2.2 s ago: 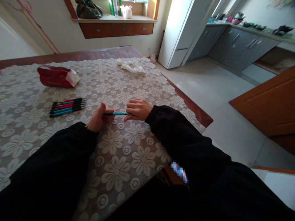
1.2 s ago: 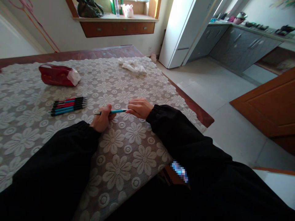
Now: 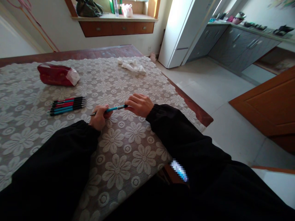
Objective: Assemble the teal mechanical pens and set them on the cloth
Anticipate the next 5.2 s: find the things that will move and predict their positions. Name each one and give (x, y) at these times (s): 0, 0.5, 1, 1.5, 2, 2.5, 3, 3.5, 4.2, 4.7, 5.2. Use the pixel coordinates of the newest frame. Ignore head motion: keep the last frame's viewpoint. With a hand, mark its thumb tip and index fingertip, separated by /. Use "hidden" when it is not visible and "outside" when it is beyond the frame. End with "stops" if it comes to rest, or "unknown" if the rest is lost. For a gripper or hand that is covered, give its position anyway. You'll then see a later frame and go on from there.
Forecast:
teal mechanical pen: (111, 110) (112, 111) (109, 109) (110, 113) (110, 113) (118, 110) (125, 99) (124, 100) (124, 100) (128, 101) (130, 100)
left hand: (108, 105)/(103, 116) (110, 105)/(104, 117) (107, 102)/(100, 115) (109, 104)/(102, 118) (113, 104)/(103, 117) (120, 111)/(116, 112) (117, 110)/(118, 102) (121, 112)/(121, 105) (123, 114)/(122, 105) (104, 106)/(109, 101) (74, 109)/(79, 98)
right hand: (124, 109)/(125, 105) (125, 111)/(127, 108) (126, 106)/(123, 108) (127, 116)/(124, 116) (127, 115)/(124, 116) (126, 107)/(126, 107) (132, 102)/(131, 98) (128, 108)/(127, 96) (127, 109)/(127, 97) (134, 102)/(133, 101) (135, 101)/(133, 101)

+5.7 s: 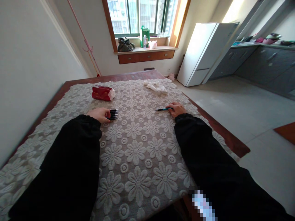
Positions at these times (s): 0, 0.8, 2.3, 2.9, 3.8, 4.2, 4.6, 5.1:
teal mechanical pen: (111, 117) (145, 117) (149, 124) stops
left hand: (110, 122)/(108, 119) (143, 117)/(140, 113) (145, 124)/(142, 123) (146, 125)/(144, 122) (143, 123)/(144, 122) (146, 126)/(144, 122) (143, 121)/(142, 123) (143, 121)/(142, 122)
right hand: (169, 109)/(166, 107) (147, 125)/(145, 118) (150, 124)/(149, 124) (152, 123)/(148, 122) (152, 123)/(147, 122) (149, 122)/(148, 123) (149, 122)/(146, 122) (150, 123)/(145, 121)

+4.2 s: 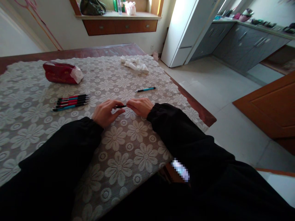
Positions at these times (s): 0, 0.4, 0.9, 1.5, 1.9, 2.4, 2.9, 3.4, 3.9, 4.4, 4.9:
teal mechanical pen: (125, 106) (125, 106) (125, 105) hidden hidden hidden hidden hidden hidden (137, 105) (137, 106)
black pen grip section: hidden hidden hidden (115, 103) (116, 107) stops
left hand: (124, 110)/(122, 106) (120, 105)/(119, 107) (120, 105)/(120, 107) (115, 101)/(116, 101) (121, 108)/(121, 107) (123, 111)/(122, 110) (120, 109)/(121, 108) stops
right hand: (127, 106)/(128, 107) (128, 106)/(124, 106) (129, 106)/(124, 105) (131, 106)/(125, 105) (128, 109)/(125, 109) (128, 109)/(125, 109) (132, 106)/(131, 106) (131, 109)/(128, 110) (131, 109)/(128, 110) (136, 105)/(133, 105) (133, 106)/(132, 107)

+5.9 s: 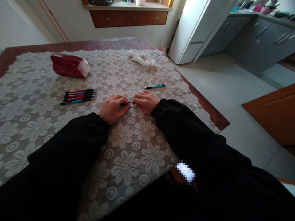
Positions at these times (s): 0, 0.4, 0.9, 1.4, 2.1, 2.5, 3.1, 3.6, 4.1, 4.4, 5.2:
right hand: (136, 104)/(132, 105) (135, 107)/(132, 106) (132, 108)/(130, 106) (130, 112)/(130, 107) (130, 112)/(130, 107) (129, 110)/(135, 103) (132, 111)/(134, 107) (132, 108)/(135, 107) (133, 104)/(134, 104) (134, 101)/(136, 101) (135, 103)/(136, 105)

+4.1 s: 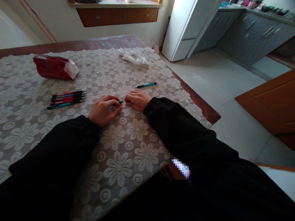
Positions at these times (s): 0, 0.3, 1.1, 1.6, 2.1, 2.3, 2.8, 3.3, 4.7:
teal mechanical pen: (131, 106) (131, 106) (131, 106) (130, 105) (139, 98) (139, 96) (140, 96) (135, 100) (129, 103)
thin white pen refill: (126, 107) (126, 107) (126, 107) (128, 104) (129, 102) (129, 102) (129, 101) (126, 104) hidden
left hand: (121, 107)/(120, 107) (119, 107)/(119, 107) (117, 109)/(117, 110) (116, 103)/(118, 104) (118, 105)/(120, 106) (117, 105)/(119, 105) (117, 104)/(119, 105) (119, 105)/(120, 104) (117, 102)/(118, 101)
right hand: (124, 104)/(126, 104) (126, 101)/(128, 101) (126, 103)/(128, 104) (125, 108)/(126, 107) (137, 99)/(136, 100) (137, 99)/(137, 100) (138, 98)/(137, 99) (131, 102)/(131, 102) (124, 103)/(124, 104)

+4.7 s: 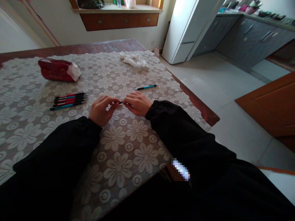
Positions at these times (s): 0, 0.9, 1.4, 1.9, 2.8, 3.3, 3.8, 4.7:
teal mechanical pen: (130, 104) (133, 102) (135, 102) (136, 102) (132, 102) (131, 104) (137, 102) (138, 101)
black pen grip section: (116, 103) (117, 104) (110, 99) (108, 99) (116, 105) (119, 106) (114, 105) (113, 104)
thin white pen refill: hidden hidden (122, 99) (121, 100) hidden hidden (126, 103) (125, 102)
left hand: (118, 103)/(119, 103) (119, 105)/(122, 103) (113, 100)/(116, 97) (110, 100)/(114, 98) (120, 106)/(123, 104) (121, 108)/(125, 105) (116, 105)/(120, 104) (116, 105)/(120, 103)
right hand: (124, 104)/(124, 106) (126, 103)/(126, 105) (129, 102)/(129, 103) (129, 102)/(128, 103) (127, 103)/(127, 104) (123, 109)/(126, 104) (132, 105)/(131, 102) (130, 101)/(131, 102)

